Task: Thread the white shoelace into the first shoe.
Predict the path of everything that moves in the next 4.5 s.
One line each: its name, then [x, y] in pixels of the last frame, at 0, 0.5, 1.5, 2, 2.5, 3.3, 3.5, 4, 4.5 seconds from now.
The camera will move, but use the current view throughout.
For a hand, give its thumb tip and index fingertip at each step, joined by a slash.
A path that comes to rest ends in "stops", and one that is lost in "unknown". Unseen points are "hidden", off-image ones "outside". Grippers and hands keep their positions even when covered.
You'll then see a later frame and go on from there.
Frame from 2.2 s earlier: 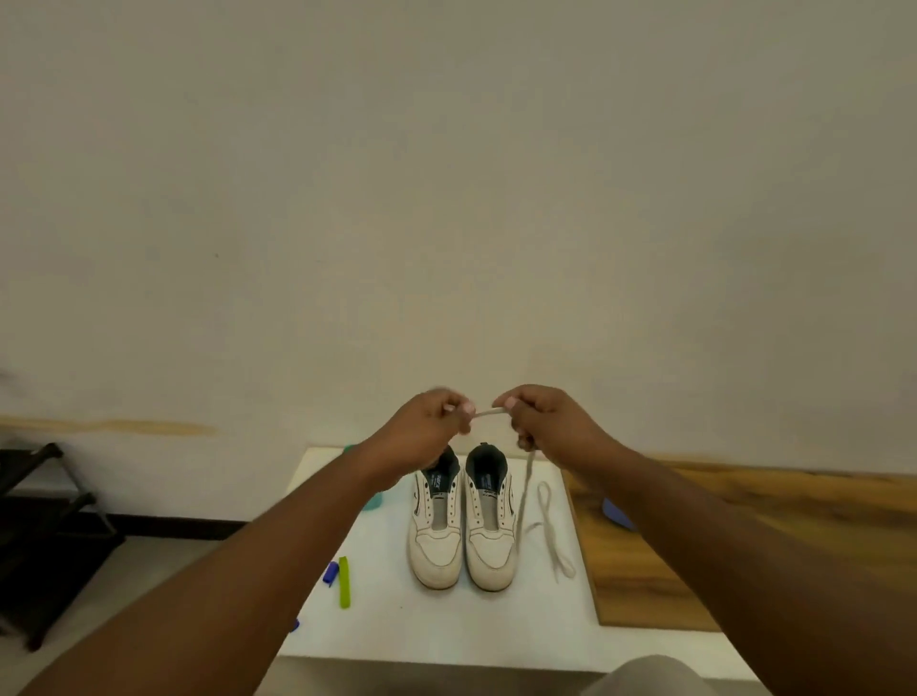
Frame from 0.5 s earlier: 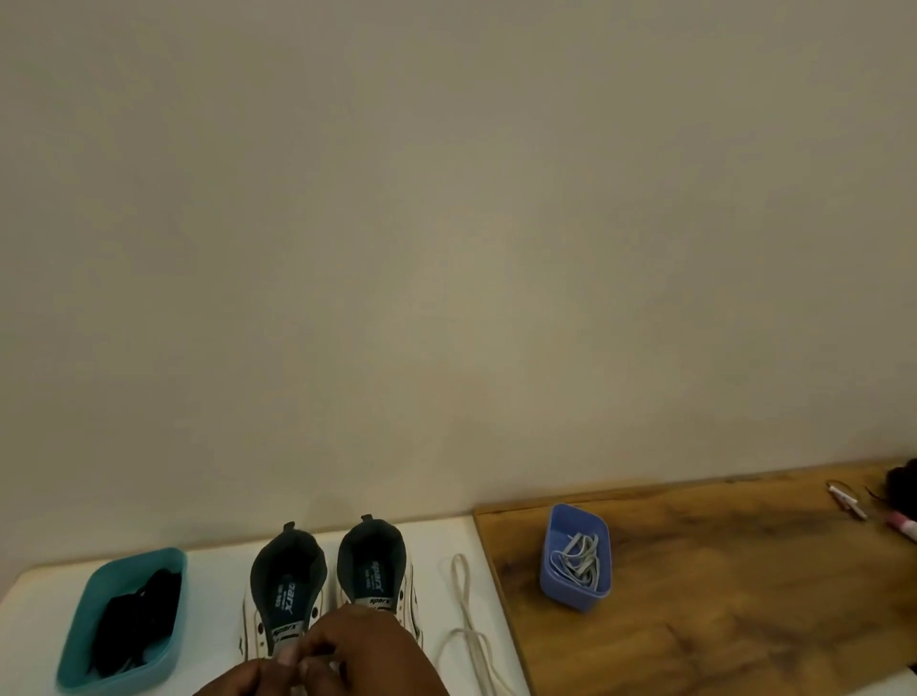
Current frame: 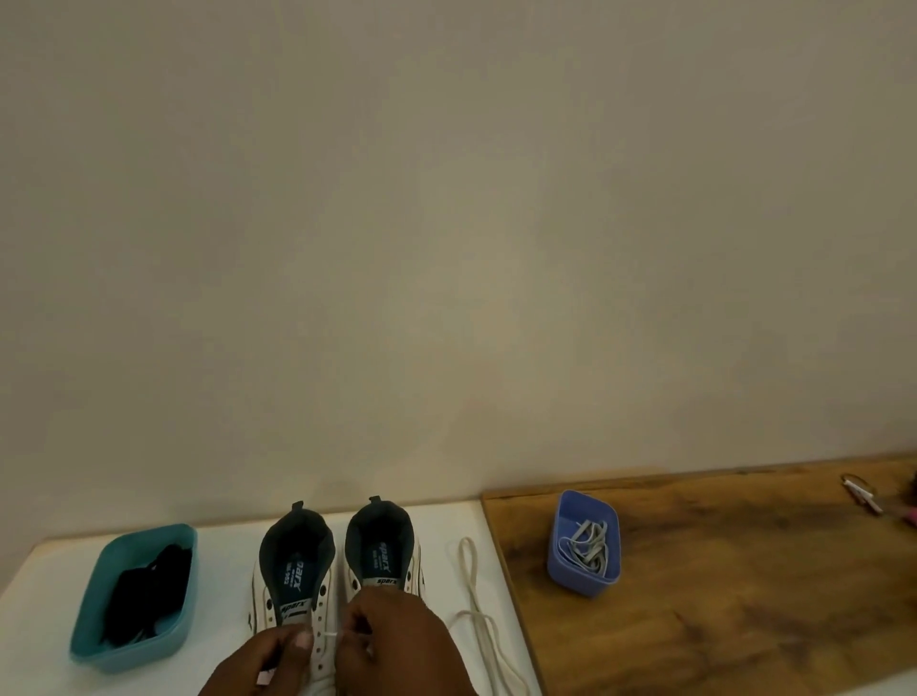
white shoelace: [476, 617] [482, 609] [473, 618] [473, 620] [470, 618] [288, 665] [243, 634] [278, 649] [277, 659]
white sneaker with dark lining: [295, 617] [306, 620] [307, 640] [306, 639] [304, 639] [295, 662] [293, 663] [285, 669] [285, 669]
left hand: [325, 630]/[325, 641] [338, 647]/[335, 612] [314, 673]/[333, 637] [320, 655]/[327, 632] [315, 671]/[322, 659] [243, 669]/[235, 653] [215, 654]/[199, 629] [261, 649]/[249, 620] [251, 648]/[248, 624]
right hand: [347, 619]/[348, 607] [365, 625]/[362, 626] [342, 657]/[340, 669] outside/[332, 688] [325, 683]/[304, 615] [293, 682]/[323, 637] [296, 680]/[315, 629] [276, 654]/[265, 640] [290, 655]/[287, 657]

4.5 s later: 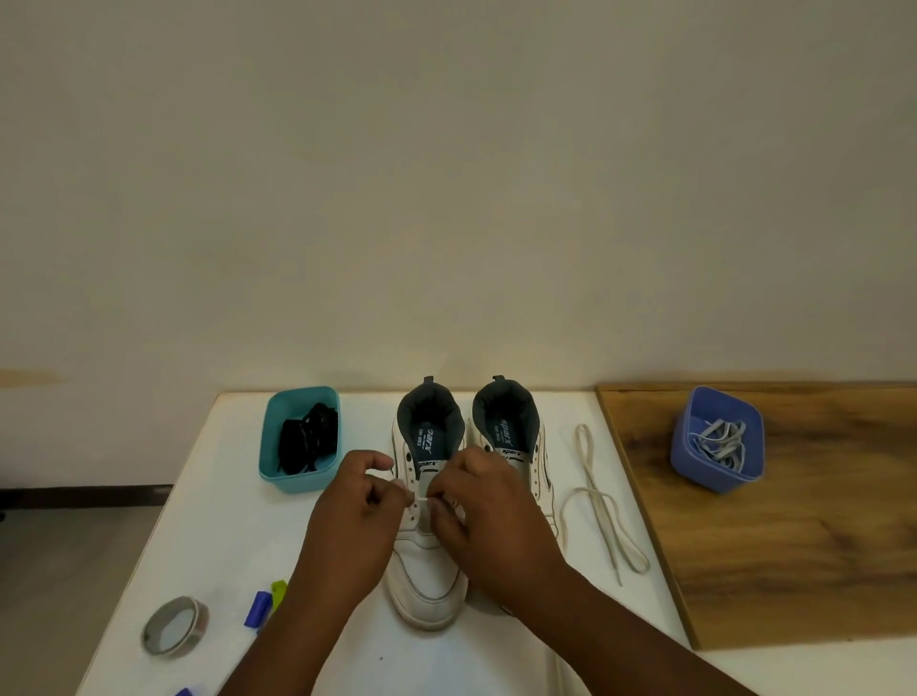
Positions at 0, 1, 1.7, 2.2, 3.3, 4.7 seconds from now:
white shoelace: [421, 498] [417, 525] [416, 527] [395, 518] [406, 532] [381, 511]
left hand: [399, 486]/[395, 467] [394, 523]/[400, 507] [395, 520]/[402, 521] [361, 496]/[362, 489] [427, 525]/[396, 510] [403, 491]/[383, 519]
right hand: [433, 496]/[428, 498] [419, 518]/[415, 521] [409, 523]/[416, 508] [399, 556]/[428, 516] [405, 545]/[429, 505] [400, 551]/[427, 498]

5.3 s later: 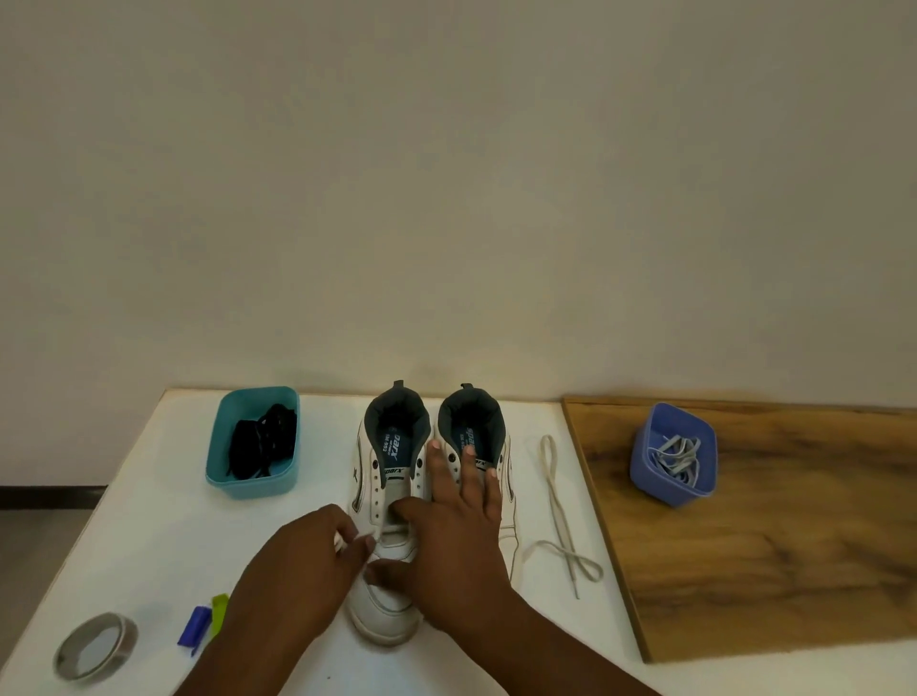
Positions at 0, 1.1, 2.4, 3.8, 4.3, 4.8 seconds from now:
white shoelace: [372, 537] [378, 534] [375, 531] [354, 541] [354, 548] [357, 531]
left hand: [373, 530]/[357, 542] [365, 512]/[346, 549] [371, 527]/[367, 547] [359, 516]/[342, 540] [358, 503]/[350, 531] [346, 512]/[355, 515]
right hand: [359, 565]/[390, 513] [357, 560]/[391, 507] [364, 549]/[384, 509] [427, 521]/[431, 520] [428, 541]/[426, 521] [423, 535]/[430, 509]

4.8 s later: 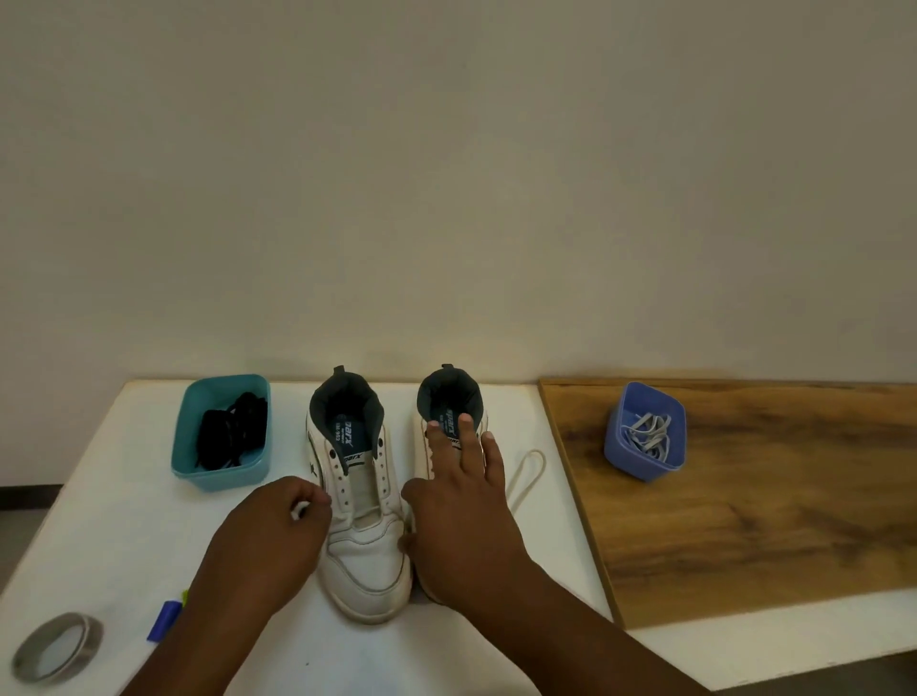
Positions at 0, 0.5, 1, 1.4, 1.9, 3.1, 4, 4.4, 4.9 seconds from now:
white shoelace: [330, 519] [320, 517] [323, 517] [321, 513] [320, 514] [417, 457] [448, 361] hidden hidden
white sneaker with dark lining: [358, 498] [358, 498] [358, 498] [358, 498] [358, 498] [357, 503] [333, 608] stops
left hand: [318, 500]/[328, 503] [341, 514]/[330, 521] [347, 510]/[325, 533] [339, 505]/[317, 531] [333, 504]/[313, 529] [369, 519]/[327, 534] [135, 294]/[237, 220] unknown
right hand: [398, 520]/[405, 495] [397, 514]/[406, 517] [394, 512]/[402, 519] [393, 518]/[403, 512] [391, 519]/[399, 507] [441, 383]/[417, 347] [567, 123]/[465, 89] unknown

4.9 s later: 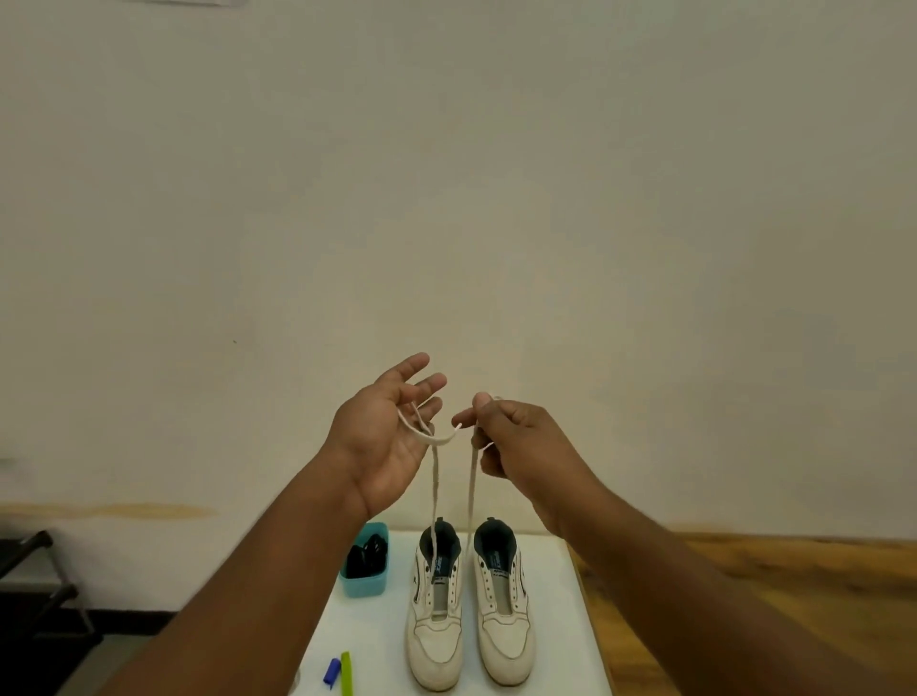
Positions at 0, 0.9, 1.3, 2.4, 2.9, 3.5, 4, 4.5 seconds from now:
white shoelace: [440, 452] [454, 476] [465, 479] [462, 480] [476, 460] [479, 440] [477, 426] [477, 427]
left hand: [413, 396]/[432, 364] [429, 381]/[465, 396] [456, 380]/[478, 385] [448, 348]/[472, 357] [489, 327]/[509, 339] [472, 318]/[494, 327] [470, 301]/[492, 310] [469, 298]/[490, 304]
right hand: [479, 390]/[452, 421] [459, 403]/[438, 428] [459, 402]/[445, 424] [450, 435]/[456, 453] [458, 621]/[466, 607] [462, 602]/[457, 607] [453, 606]/[454, 608] [462, 597]/[461, 596]

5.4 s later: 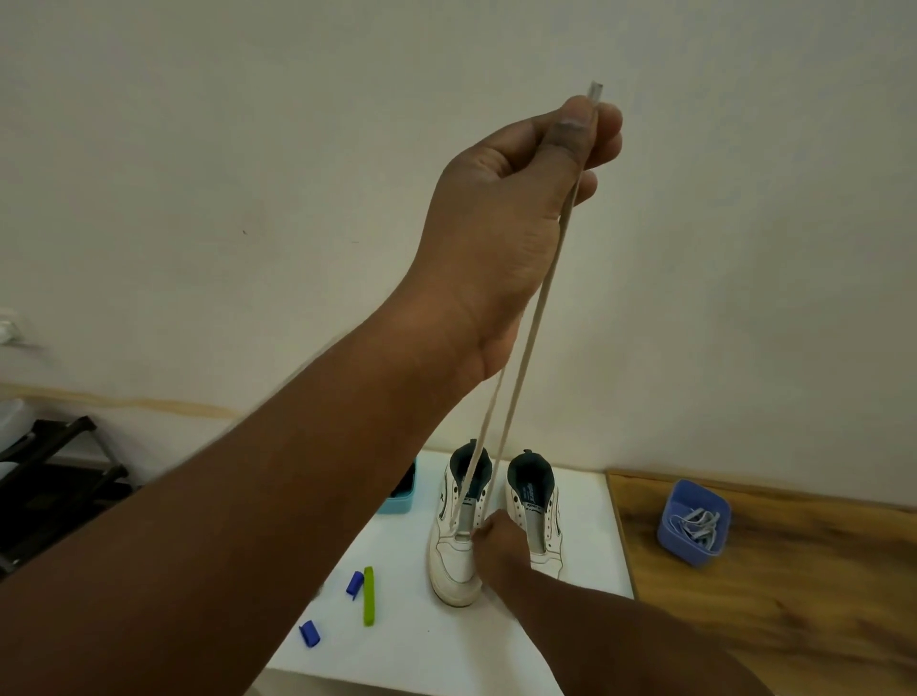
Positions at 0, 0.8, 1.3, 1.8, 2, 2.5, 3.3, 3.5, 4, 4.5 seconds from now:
white shoelace: [527, 352] [545, 356] [535, 362] [538, 385] [553, 386] [571, 379] [581, 381] [592, 371] [636, 579] [502, 534]
left hand: [574, 119]/[609, 130] [598, 119]/[632, 125] [588, 120]/[618, 126] [593, 119]/[622, 130] [605, 121]/[633, 122] [605, 114]/[645, 111] [621, 120]/[647, 109] [559, 94]/[589, 96] [414, 340]/[441, 344] [444, 509]/[448, 502]
right hand: [483, 530]/[484, 534] [493, 530]/[487, 535] [462, 527]/[478, 511] [557, 277]/[528, 286] [597, 213]/[559, 225] [631, 172]/[585, 188] [661, 133]/[611, 164] [678, 141]/[639, 170] [723, 291]/[698, 303] [536, 515]/[529, 525]

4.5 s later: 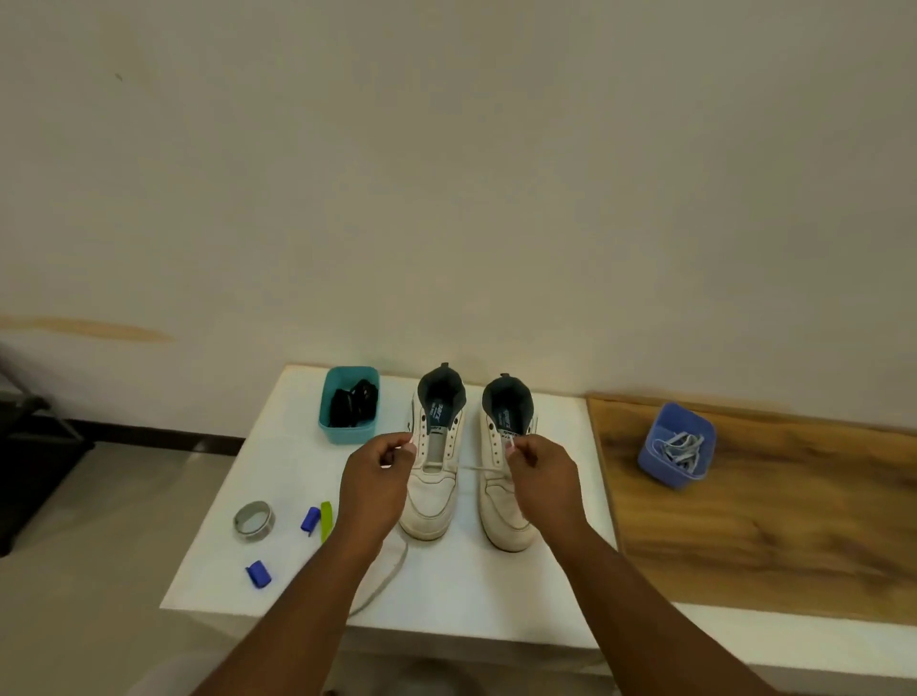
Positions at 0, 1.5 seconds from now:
white shoelace: [474, 468] [437, 461]
left hand: [408, 443]/[413, 435] [431, 447]/[410, 450]
right hand: [512, 446]/[504, 458] [443, 450]/[446, 457]

